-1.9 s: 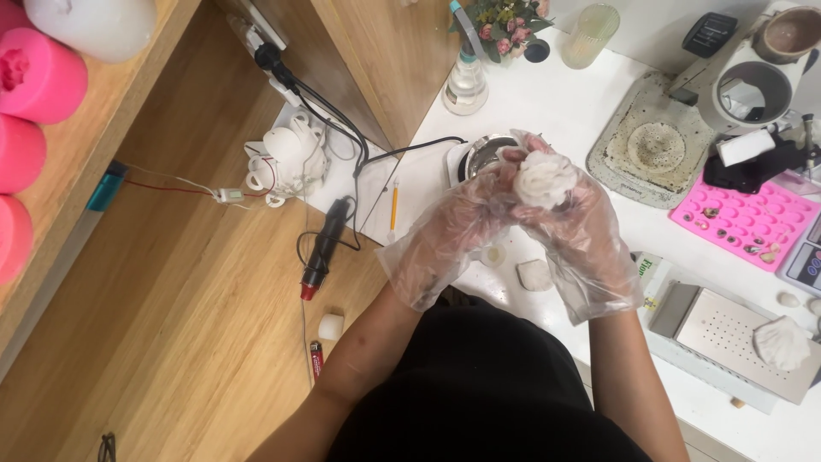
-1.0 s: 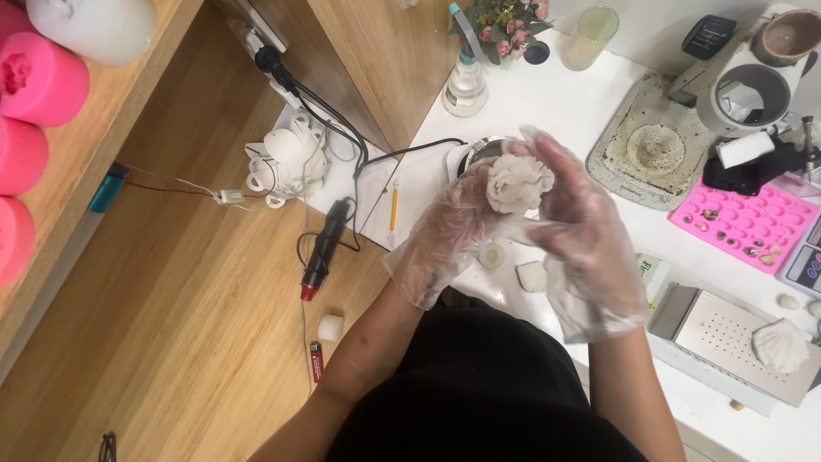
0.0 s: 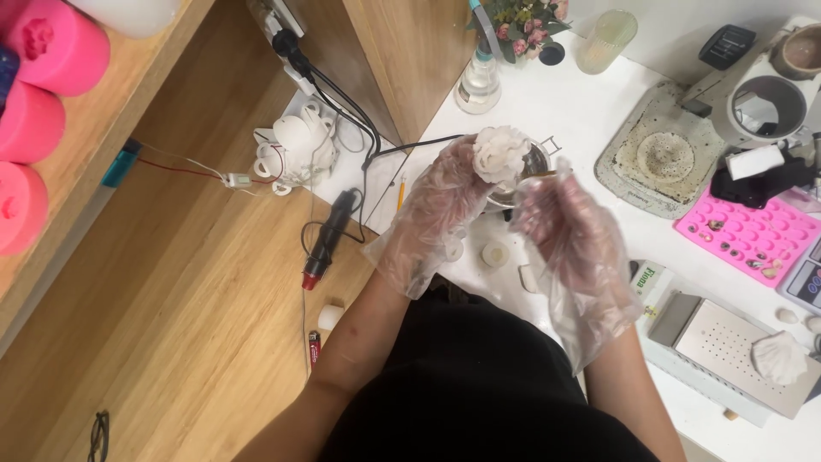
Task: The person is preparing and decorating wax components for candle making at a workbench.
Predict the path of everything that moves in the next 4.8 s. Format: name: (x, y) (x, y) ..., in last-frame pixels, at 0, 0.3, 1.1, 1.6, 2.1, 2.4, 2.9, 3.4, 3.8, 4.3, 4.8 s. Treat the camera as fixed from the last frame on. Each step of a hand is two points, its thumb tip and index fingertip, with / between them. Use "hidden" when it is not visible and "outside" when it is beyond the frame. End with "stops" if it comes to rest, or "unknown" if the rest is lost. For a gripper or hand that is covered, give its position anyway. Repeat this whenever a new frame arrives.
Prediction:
white wax flower candle: (500, 155) (505, 157) (502, 160) (461, 156) (475, 179) (492, 181) (508, 168) (516, 179) (480, 178) (473, 192) (398, 210)
long gold spoon: (544, 173) (544, 173) (544, 173) (523, 178) (555, 180) stops
left hand: (462, 153)/(498, 143) (473, 160)/(505, 148) (468, 164)/(501, 149) (436, 163)/(457, 146) (457, 180)/(480, 155) (465, 180)/(491, 159) (465, 183)/(505, 159) (488, 173)/(517, 161) (435, 183)/(486, 158) (443, 198)/(486, 171) (368, 228)/(390, 190)
right hand: (576, 174)/(541, 187) (549, 189)/(510, 190) (527, 197)/(512, 198) (536, 168)/(537, 169) (482, 221)/(489, 156) (465, 205)/(478, 157) (484, 198)/(497, 165) (493, 203)/(504, 172) (515, 222)/(521, 175) (521, 190)/(514, 184) (431, 185)/(418, 180)

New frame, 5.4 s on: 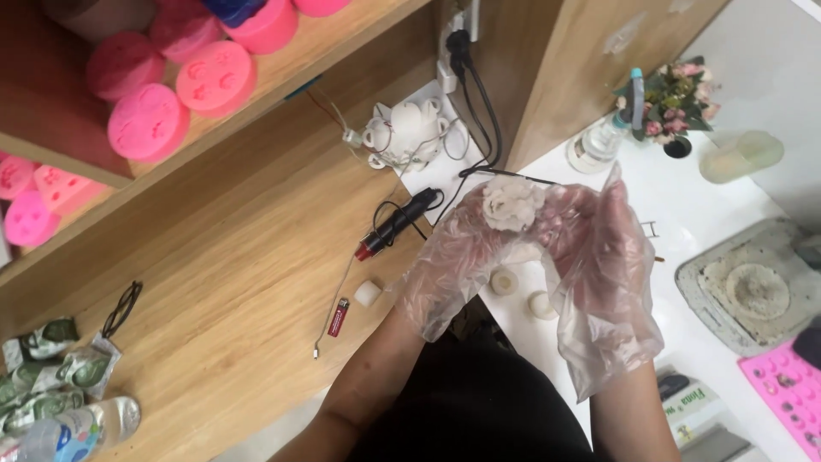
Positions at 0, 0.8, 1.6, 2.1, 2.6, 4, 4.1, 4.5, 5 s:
white wax flower candle: (512, 204) (676, 270) (783, 318) outside outside (770, 262) (747, 254) (681, 241) (623, 204)
left hand: (486, 203)/(521, 192) (639, 253)/(677, 264) (738, 304)/(769, 313) outside outside (658, 251)/(668, 237) (676, 238)/(685, 243) (644, 223)/(665, 251) (607, 199)/(639, 201)
right hand: (623, 187)/(564, 200) (630, 277)/(667, 255) (740, 323)/(773, 301) outside outside (798, 276)/(761, 247) (780, 266)/(732, 240) (710, 244)/(666, 225) (699, 266)/(705, 284)

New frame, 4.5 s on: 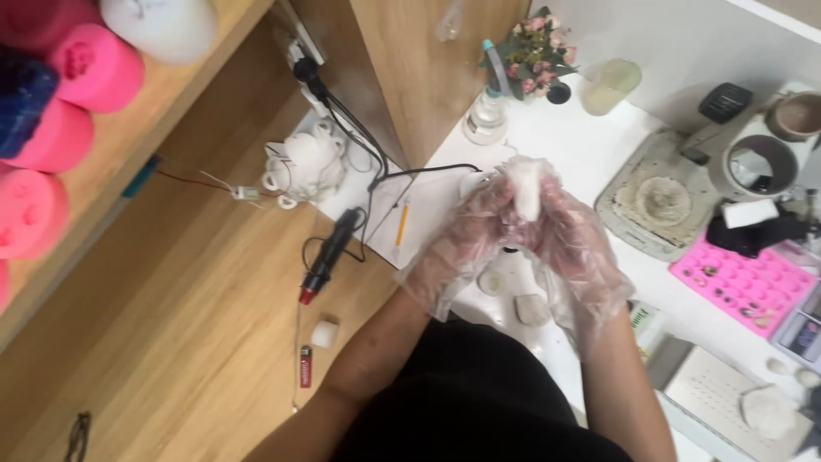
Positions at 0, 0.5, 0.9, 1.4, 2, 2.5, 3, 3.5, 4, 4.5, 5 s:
white wax flower candle: (527, 186) (471, 169) (437, 171) (463, 165) (520, 163) (524, 162) (522, 161) (522, 161) (516, 156) (518, 155) (510, 153)
long gold spoon: (507, 210) (507, 210) (521, 206) (553, 205) (581, 200) (589, 196) (593, 197) (585, 203) (598, 196) (587, 202) (582, 203)
left hand: (489, 182)/(521, 199) (452, 170)/(487, 158) (420, 174)/(452, 160) (448, 167)/(475, 157) (514, 169)/(524, 163) (514, 178)/(517, 168) (511, 169)/(524, 163) (513, 177)/(525, 164) (502, 161)/(524, 151) (505, 161)/(528, 152) (498, 158)/(523, 155)
right hand: (547, 183)/(512, 174) (560, 198)/(576, 211) (555, 200)/(554, 219) (595, 207)/(586, 225) (658, 217)/(637, 236) (658, 211)/(644, 240) (655, 218)/(645, 249) (638, 215)/(634, 251) (672, 228)/(657, 259) (633, 227)/(635, 262) (646, 223)/(634, 245)

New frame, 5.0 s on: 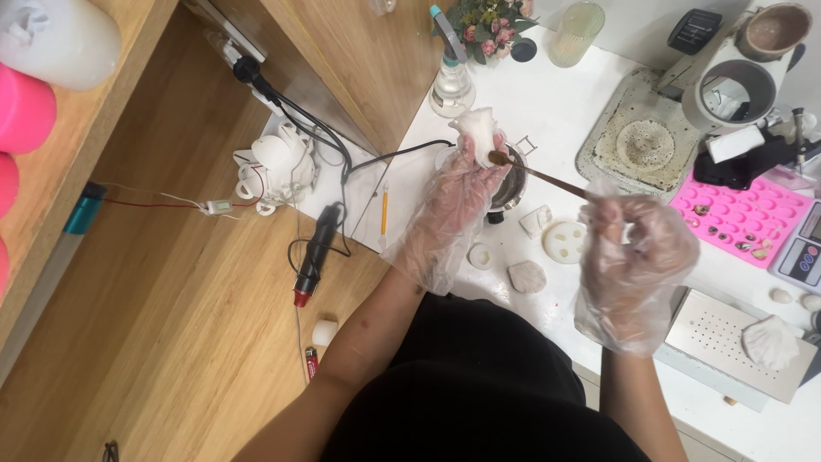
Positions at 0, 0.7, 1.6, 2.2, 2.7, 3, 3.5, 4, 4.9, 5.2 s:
white wax flower candle: (477, 132) (451, 132) (450, 138) (479, 136) (473, 136) (471, 137) (477, 139) (488, 139) (518, 144) (537, 151)
long gold spoon: (545, 177) (551, 174) (561, 172) (553, 177) (568, 169) (583, 171) (531, 191) (520, 187) stops
left hand: (465, 139)/(492, 132) (441, 140)/(463, 129) (439, 144)/(464, 136) (468, 145)/(489, 132) (460, 144)/(484, 131) (457, 147)/(480, 132) (462, 146)/(486, 136) (474, 150)/(497, 135) (510, 162)/(528, 140) (528, 174)/(529, 135)
right hand: (613, 188)/(606, 212) (604, 185)/(594, 197) (632, 196)/(614, 211) (617, 191)/(607, 227) (657, 195)/(633, 221) (660, 197)/(647, 207) (560, 189)/(550, 204) (549, 178)/(576, 156) (513, 193)/(564, 133) (527, 191)/(549, 137)

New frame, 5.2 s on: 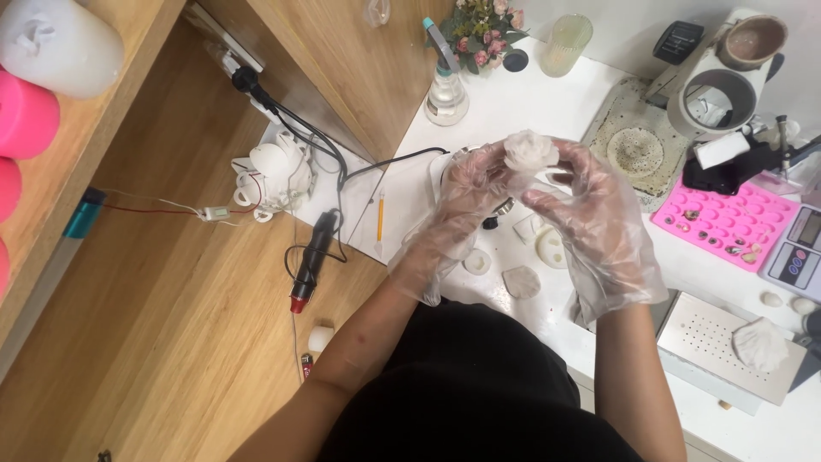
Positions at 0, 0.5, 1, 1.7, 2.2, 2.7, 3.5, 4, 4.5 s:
white wax flower candle: (529, 157) (511, 153) (560, 134) (517, 145) (504, 161) (776, 32) (734, 44) (750, 47) (740, 39)
left hand: (520, 179)/(521, 142) (498, 178)/(495, 140) (445, 140)/(477, 104) (503, 181)/(501, 117) (505, 197)/(509, 133) (486, 206)/(480, 161) (480, 208)/(477, 182) (480, 206)/(478, 181) (428, 154)/(453, 149)
right hand: (518, 195)/(540, 143) (492, 178)/(509, 135) (550, 150)/(551, 116) (495, 169)/(509, 135) (488, 186)/(512, 145) (726, 65)/(765, 30) (714, 60)/(763, 43) (723, 75)/(771, 59) (774, 81)/outside

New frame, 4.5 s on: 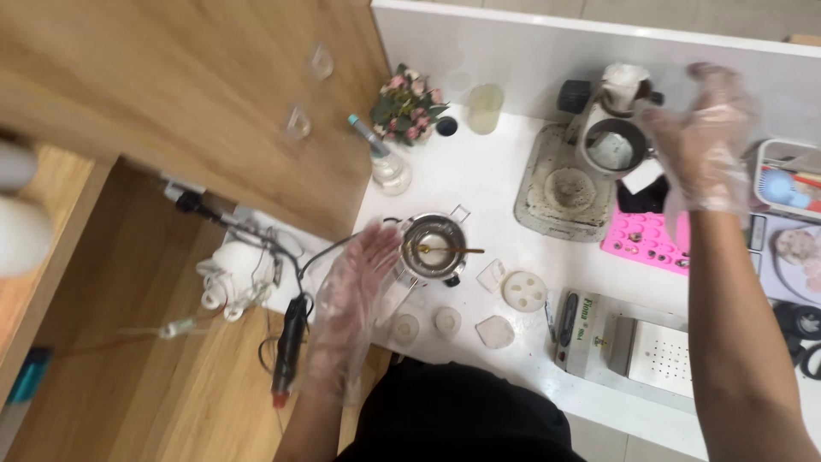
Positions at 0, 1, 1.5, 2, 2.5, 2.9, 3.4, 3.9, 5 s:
small grayish-white pad: (495, 332) (495, 332) (495, 332) (495, 332) (495, 332) (495, 332) (481, 322) (488, 310) (475, 319)
left hand: (355, 238)/(385, 222) (376, 211)/(396, 186) (437, 225)/(432, 223) (398, 205)/(421, 194) (339, 200)/(404, 190) (326, 219)/(385, 205) (276, 304)/(313, 286) (297, 307)/(330, 298) (384, 341)/(385, 338)
right hand: (651, 114)/(698, 78) (479, 276)/(496, 248) (534, 312)/(551, 292) (539, 317)/(553, 296) (441, 295)/(405, 261) (444, 273)/(443, 235) (473, 351)/(503, 309) (487, 318)/(511, 300) (468, 320)/(468, 330)

